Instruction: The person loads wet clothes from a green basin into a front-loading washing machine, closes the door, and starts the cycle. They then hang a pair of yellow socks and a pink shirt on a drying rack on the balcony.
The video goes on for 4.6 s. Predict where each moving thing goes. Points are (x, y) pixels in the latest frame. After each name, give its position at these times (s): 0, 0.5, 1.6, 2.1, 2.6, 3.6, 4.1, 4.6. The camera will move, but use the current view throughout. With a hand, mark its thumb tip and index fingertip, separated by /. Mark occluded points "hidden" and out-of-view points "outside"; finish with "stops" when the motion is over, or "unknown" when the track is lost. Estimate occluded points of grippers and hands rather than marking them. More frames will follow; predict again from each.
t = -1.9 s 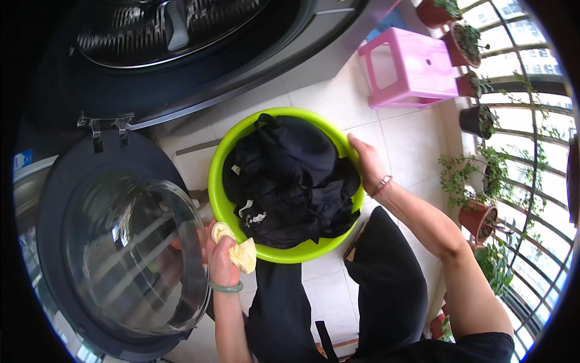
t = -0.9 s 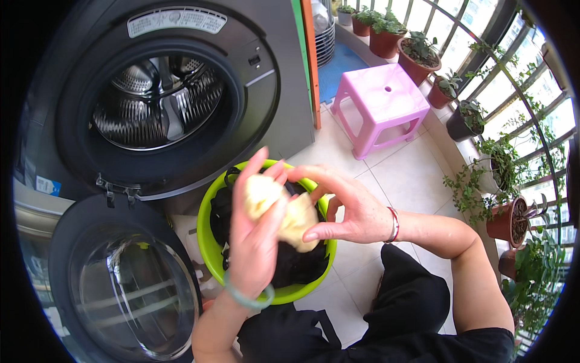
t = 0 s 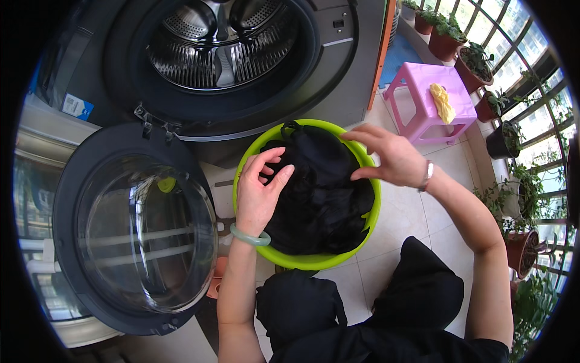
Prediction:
small smooth black garment: (319, 156) (292, 95) (210, 69) (210, 69) (210, 69) hidden hidden hidden
wrinkled black garment: (326, 216) (326, 216) (298, 148) (293, 133) (292, 93) (210, 71) stops
dark shorts with white drawstring: (282, 224) (282, 224) (282, 224) (282, 224) (282, 224) (286, 219) (315, 128) (216, 130)
left hand: (293, 169)/(283, 151) (294, 160)/(277, 130) (240, 141)/(245, 124) (220, 153)/(225, 144) (204, 154)/(210, 144) (235, 157)/(236, 145) (264, 178)/(286, 151) (220, 144)/(212, 118)
right hand: (355, 173)/(348, 140) (329, 27)/(307, 27) (340, 65)/(313, 72) (375, 98)/(362, 89) (340, 128)/(341, 109) (312, 224)/(302, 215) (341, 143)/(330, 109) (353, 203)/(347, 160)

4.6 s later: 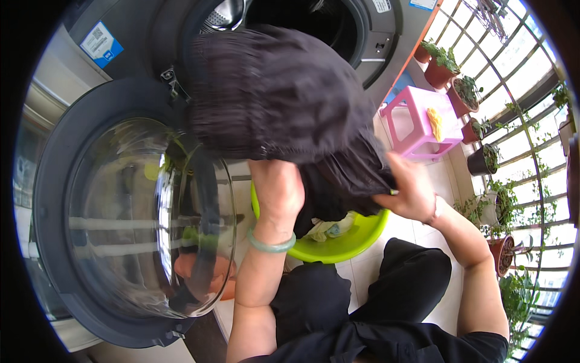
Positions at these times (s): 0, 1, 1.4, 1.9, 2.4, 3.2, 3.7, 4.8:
dark shorts with white drawstring: (285, 109) (315, 116) (265, 23) (264, 52) (264, 52) hidden hidden hidden
large black shirt: (321, 156) (321, 156) (321, 156) (310, 181) (408, 152) (321, 76) (268, 42) (268, 42)
black underwear with gray lace: hidden hidden hidden hidden (323, 175) (323, 175) (327, 193) (345, 167)
left hand: (284, 124)/(270, 98) (297, 147)/(300, 130) (276, 52)/(259, 38) (274, 144)/(268, 124) (340, 181)/(329, 161) (321, 125)/(304, 94) (278, 150)/(270, 133) (306, 157)/(322, 146)
right hand: (379, 197)/(379, 158) (366, 175)/(363, 146) (300, 28)/(290, 24) (334, 187)/(327, 170) (442, 104)/(424, 69) (348, 70)/(325, 71) (331, 176)/(325, 166) (397, 131)/(401, 133)

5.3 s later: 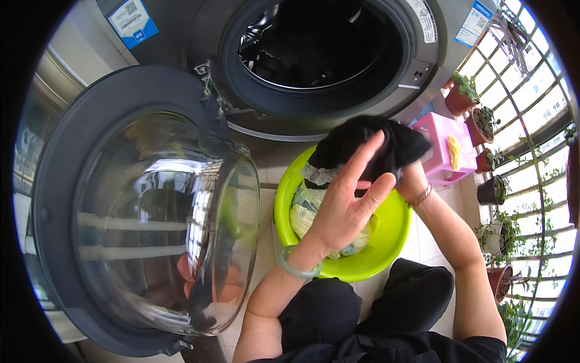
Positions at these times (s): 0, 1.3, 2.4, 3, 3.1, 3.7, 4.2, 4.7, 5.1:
black underwear with gray lace: (367, 147) (310, 66) (310, 66) hidden hidden hidden hidden hidden hidden
cream and light blue garment: (315, 213) (433, 189) (346, 101) (279, 52) stops
small black garment: hidden (357, 188) (357, 188) (349, 192) (350, 193) (367, 194) (375, 198) (343, 139) (319, 78)
left hand: (385, 180)/(369, 135) (350, 218)/(352, 185) (362, 158)/(348, 113) (324, 166)/(320, 151) (323, 168)/(319, 152) (309, 172)/(311, 160) (332, 178)/(361, 168) (291, 131)/(304, 117) (292, 151)/(291, 135)
right hand: (390, 135)/(376, 122) (461, 128)/(444, 123) (350, 92)/(338, 86) (347, 191)/(348, 175) (351, 187)/(352, 176) (402, 160)/(398, 157) (428, 185)/(425, 145) (355, 140)/(351, 118) (342, 96)/(339, 91)

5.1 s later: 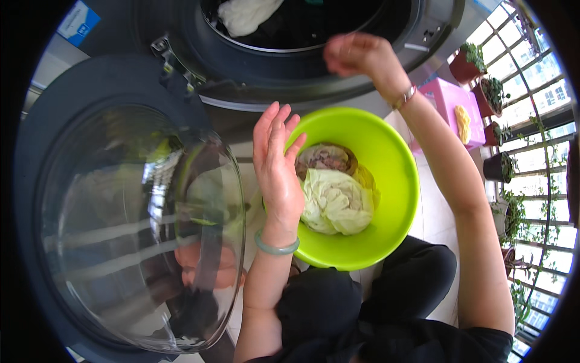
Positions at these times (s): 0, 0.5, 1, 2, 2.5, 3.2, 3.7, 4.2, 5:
white garment: (336, 201) (325, 203) (363, 194) (362, 156) outside outside stops
white and pale yellow garment: hidden hidden (340, 219) (340, 219) (340, 219) (310, 207) (377, 202) (374, 174) outside
left hand: (275, 124)/(274, 105) (285, 145)/(286, 126) (305, 175)/(307, 151) (346, 164)/(343, 118) (284, 106)/(271, 80) (289, 150)/(287, 133) (300, 160)/(300, 145) (295, 160)/(325, 146) (306, 94)/(285, 56)
right hand: (335, 56)/(331, 51) (333, 216)/(330, 195) (385, 139)/(365, 117) (378, 185)/(368, 143) outside (308, 221)/(304, 191) (404, 199)/(399, 169) (424, 176)/(416, 124) outside

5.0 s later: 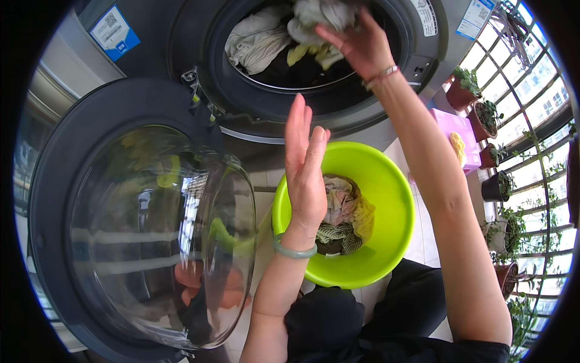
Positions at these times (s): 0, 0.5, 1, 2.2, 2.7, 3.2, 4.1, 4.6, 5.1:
striped garment: (337, 236) (326, 239) (330, 231) (262, 30) hidden hidden (265, 27) hidden hidden
brown garment: (330, 247) (330, 247) (330, 247) (330, 247) (317, 240) (342, 237) (359, 191) (277, 28) hidden
black and tan garment: hidden hidden hidden hidden hidden (303, 227) (303, 227) (303, 227) (316, 232)
left hand: (311, 134)/(294, 101) (321, 177)/(323, 165) (310, 175)/(315, 165) (313, 152)/(299, 126) (291, 174)/(287, 158) (296, 181)/(296, 167) (335, 182)/(336, 165) (315, 163)/(287, 138) (291, 179)/(282, 162)
right hand: (357, 12)/(335, 9) (326, 237)/(327, 233) (336, 225)/(344, 227) (299, 17)/(289, 22) (326, 249)/(325, 241) (351, 234)/(350, 223) (372, 228)/(372, 178) (314, 18)/(299, 19) (324, 237)/(324, 236)

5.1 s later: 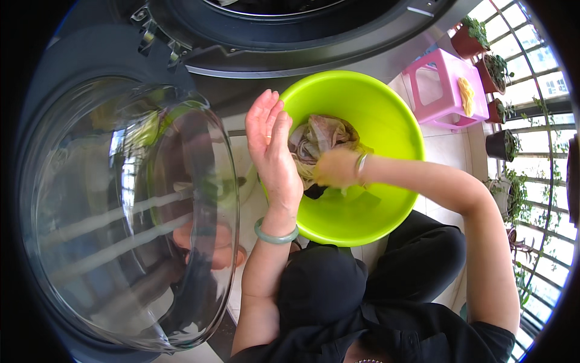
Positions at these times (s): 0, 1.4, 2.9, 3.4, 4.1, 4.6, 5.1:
black and tan garment: (313, 178) (403, 119) hidden hidden hidden hidden hidden
white sock: (362, 165) (362, 165) (352, 166) (348, 173) (317, 144) (311, 142) (327, 193)
white sock: hidden hidden (344, 181) (344, 181) (344, 181) (348, 178) (432, 102)
left hand: (280, 113)/(268, 93) (287, 119)/(335, 104) (305, 108)/(306, 95) (301, 114)/(304, 101) (297, 114)/(293, 106) (293, 117)/(290, 108) (344, 173)/(340, 129)
right hand: (322, 182)/(322, 181) (511, 110)/(461, 66) (354, 178)/(349, 167) (367, 170)/(352, 157) (351, 157)/(349, 155) (349, 180)/(344, 174) (518, 78)/(462, 21)

